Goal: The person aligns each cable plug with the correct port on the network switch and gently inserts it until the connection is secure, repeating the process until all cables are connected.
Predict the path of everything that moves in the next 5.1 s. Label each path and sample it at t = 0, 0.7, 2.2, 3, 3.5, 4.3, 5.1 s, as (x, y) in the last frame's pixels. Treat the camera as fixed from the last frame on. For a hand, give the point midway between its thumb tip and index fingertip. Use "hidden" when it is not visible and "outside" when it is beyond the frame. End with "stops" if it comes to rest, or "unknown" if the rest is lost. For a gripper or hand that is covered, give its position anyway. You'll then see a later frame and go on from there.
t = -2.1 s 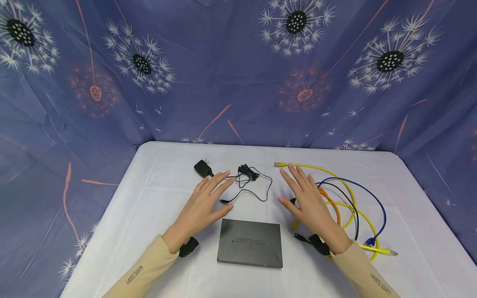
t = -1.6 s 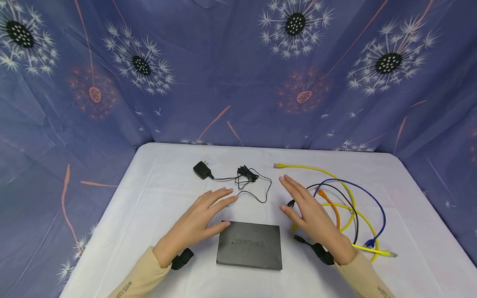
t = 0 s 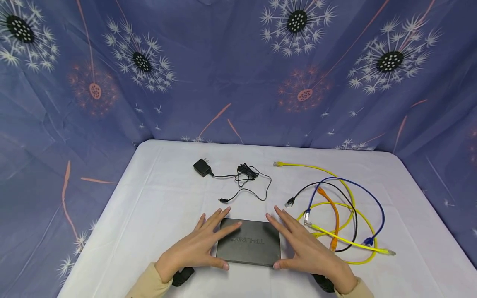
gray network switch: (249, 243) (249, 243) (249, 237) (250, 218) (254, 206) (255, 199) (252, 205)
left hand: (238, 246) (237, 244) (238, 237) (238, 215) (241, 201) (240, 197) (232, 190)
right hand: (275, 242) (272, 244) (271, 240) (275, 221) (279, 213) (280, 209) (285, 213)

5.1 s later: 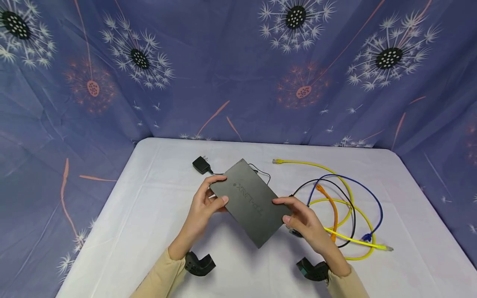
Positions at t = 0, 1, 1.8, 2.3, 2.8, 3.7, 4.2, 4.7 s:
gray network switch: (250, 202) (247, 195) (238, 196) (228, 198) (223, 202) (216, 203) (207, 205) (201, 208)
left hand: (231, 187) (240, 186) (234, 189) (224, 191) (221, 196) (213, 198) (205, 201) (198, 204)
right hand: (284, 210) (275, 212) (260, 217) (250, 222) (254, 213) (256, 198) (255, 196) (249, 198)

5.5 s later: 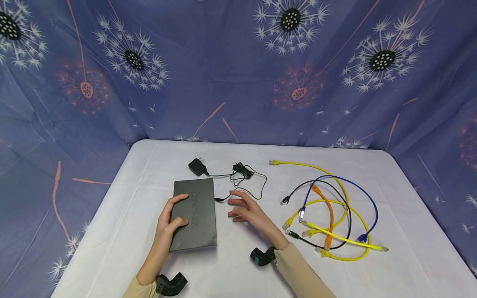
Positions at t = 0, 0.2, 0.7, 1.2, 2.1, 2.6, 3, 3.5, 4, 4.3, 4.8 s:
gray network switch: (194, 214) (194, 213) (194, 214) (198, 215) (209, 214) (216, 217) (220, 218) (224, 220) stops
left hand: (191, 209) (190, 209) (190, 209) (195, 209) (209, 205) (216, 206) (219, 206) (223, 208) stops
right hand: (236, 201) (233, 201) (232, 199) (240, 194) (257, 188) (264, 187) (268, 186) (269, 186) (267, 189) (264, 189) (263, 190)

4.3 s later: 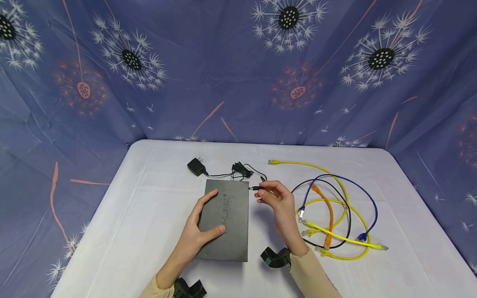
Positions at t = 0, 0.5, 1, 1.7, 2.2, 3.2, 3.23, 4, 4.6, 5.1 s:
right hand: (264, 189) (262, 189) (262, 190) (261, 192) (260, 193) (261, 191) (261, 190) (269, 185) (275, 178) (281, 170)

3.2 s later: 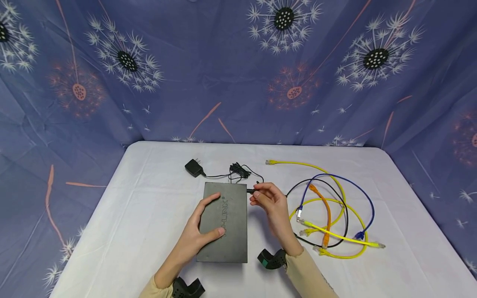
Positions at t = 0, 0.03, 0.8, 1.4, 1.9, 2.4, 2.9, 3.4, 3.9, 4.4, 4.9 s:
right hand: (258, 191) (259, 191) (266, 186) (272, 178) (278, 170) (280, 168) (280, 165) stops

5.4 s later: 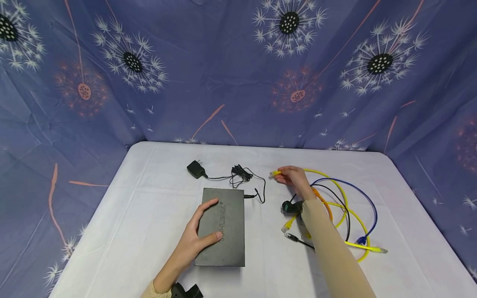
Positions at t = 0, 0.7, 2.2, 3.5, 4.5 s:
long yellow ethernet cable: (336, 184) (336, 187) (333, 187) (322, 192) (322, 192)
right hand: (285, 170) (283, 174) (281, 179) (271, 192) (268, 191)

